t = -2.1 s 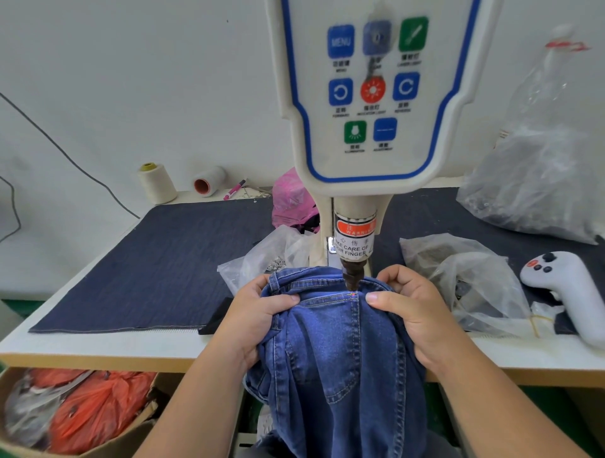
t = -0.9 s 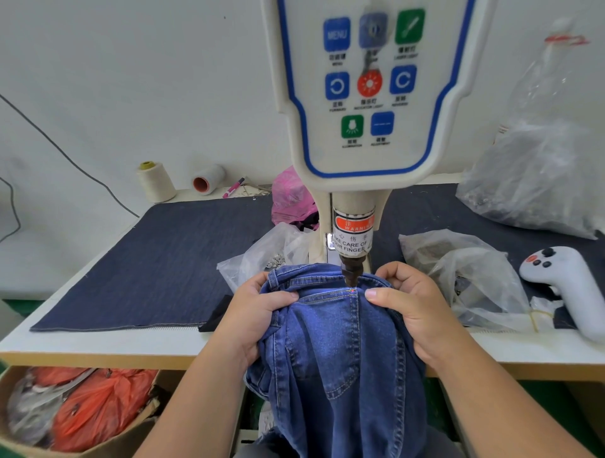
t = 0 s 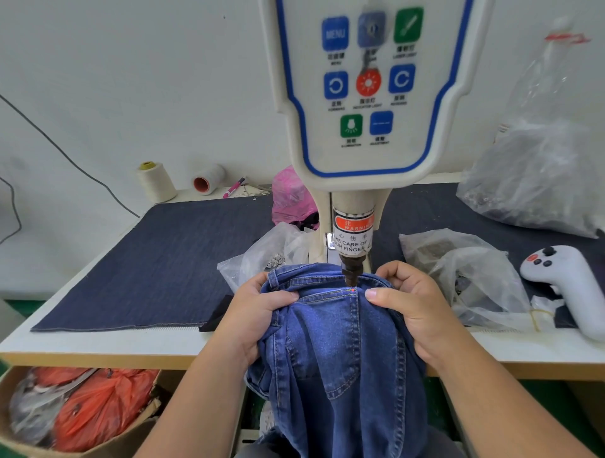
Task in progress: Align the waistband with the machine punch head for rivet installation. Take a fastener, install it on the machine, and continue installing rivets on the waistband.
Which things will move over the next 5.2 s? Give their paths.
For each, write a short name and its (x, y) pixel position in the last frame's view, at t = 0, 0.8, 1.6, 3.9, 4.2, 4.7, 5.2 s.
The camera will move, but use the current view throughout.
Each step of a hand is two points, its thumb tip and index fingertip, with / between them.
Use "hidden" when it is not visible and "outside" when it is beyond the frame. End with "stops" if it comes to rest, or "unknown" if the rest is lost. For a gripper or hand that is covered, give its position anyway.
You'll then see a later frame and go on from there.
blue denim jeans: (337, 358) (337, 358) (338, 358) hidden (65, 243) (173, 276) (183, 290)

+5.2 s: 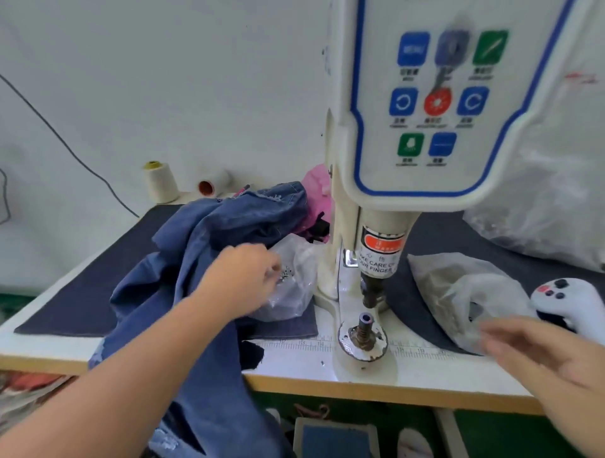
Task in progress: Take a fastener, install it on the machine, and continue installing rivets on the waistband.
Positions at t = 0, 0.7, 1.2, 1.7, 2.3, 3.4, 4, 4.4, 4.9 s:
left hand: (275, 267)/(273, 266) (283, 268)/(282, 272) (287, 252)/(284, 259) (357, 309)/(361, 325) (361, 313)/(367, 324) (360, 312)/(362, 330) (365, 313)/(363, 326) (368, 315)/(362, 326) (359, 318)/(363, 317)
right hand: (489, 346)/(477, 322) (473, 321)/(464, 321) (478, 318)/(467, 314) (479, 319)/(470, 315) (479, 319)/(474, 321) (480, 319)/(475, 323) (479, 319)/(473, 320) (478, 319)/(475, 323) (480, 319)/(476, 324)

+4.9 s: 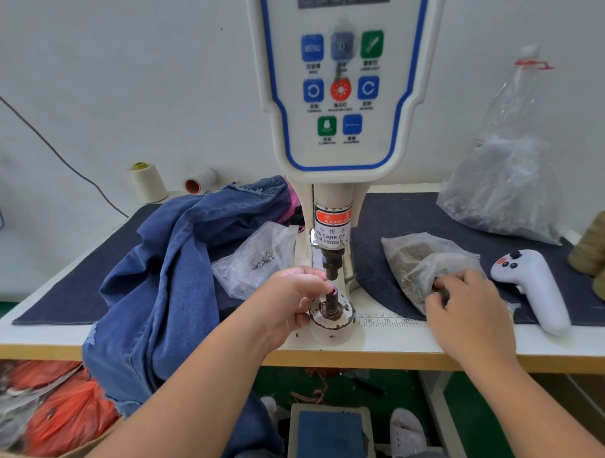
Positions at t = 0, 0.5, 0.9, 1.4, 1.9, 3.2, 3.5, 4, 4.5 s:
small metal rivet cap: hidden hidden hidden (347, 286) (336, 282) (330, 282) (330, 280) (332, 280) hidden
left hand: (328, 292)/(328, 289) (285, 269)/(292, 272) (291, 275)/(294, 277) (288, 275)/(292, 278) (287, 275)/(291, 279) (287, 275)/(291, 280) (287, 274)/(291, 279) (286, 274)/(291, 278) (240, 214)/(236, 206)
right hand: (441, 290)/(438, 295) (444, 282)/(439, 294) (446, 271)/(438, 281) (349, 280)/(352, 271) (334, 280)/(336, 275) (326, 285)/(336, 274) (332, 287)/(344, 278) (348, 301)/(346, 284) (390, 318)/(385, 310)

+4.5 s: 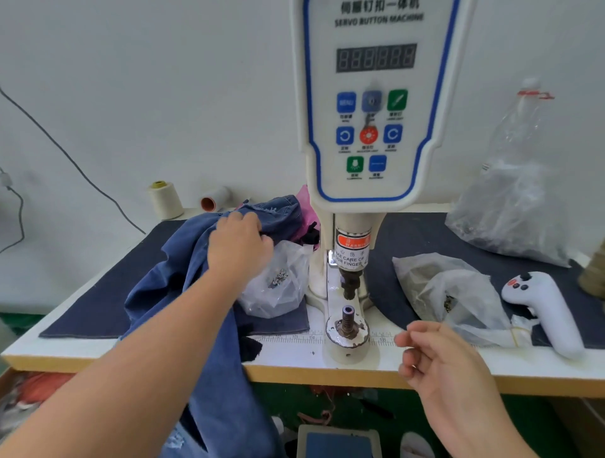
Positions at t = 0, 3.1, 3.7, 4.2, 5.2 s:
blue denim jeans: (194, 302) (346, 402) outside (335, 441) (371, 455)
left hand: (259, 234)/(254, 225) (304, 378)/(320, 367) (354, 426)/(333, 409) (316, 401)/(294, 384) (387, 409)/(376, 411)
right hand: (406, 338)/(401, 329) (392, 398)/(414, 398) (351, 419)/(343, 412) (369, 410)/(348, 363) (391, 377)/(420, 311)

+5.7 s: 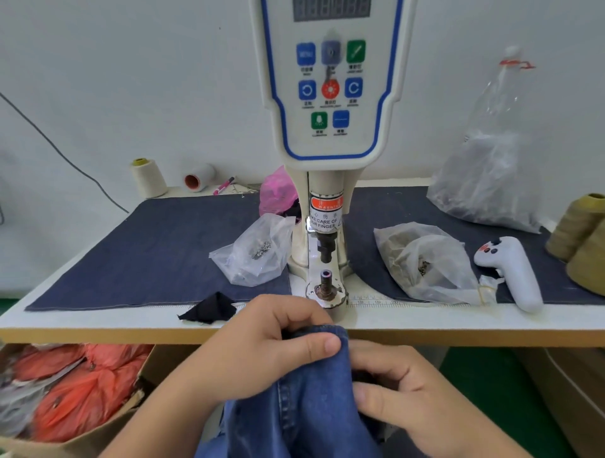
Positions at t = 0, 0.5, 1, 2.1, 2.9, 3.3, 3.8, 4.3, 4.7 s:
blue denim jeans: (302, 401) (313, 389) (312, 346) (315, 339) (318, 339) stops
left hand: (338, 344)/(334, 350) (349, 356)/(343, 359) (316, 285)/(307, 303) (312, 273)/(300, 290) (310, 271)/(309, 290) (309, 268)/(297, 292) stops
right hand: (338, 386)/(311, 366) (357, 379)/(344, 380) (354, 274)/(368, 304) (345, 269)/(357, 289) (340, 280)/(343, 292) (337, 272)/(341, 285) (341, 272)/(339, 286) (343, 275)/(345, 287) (344, 276)/(347, 286)

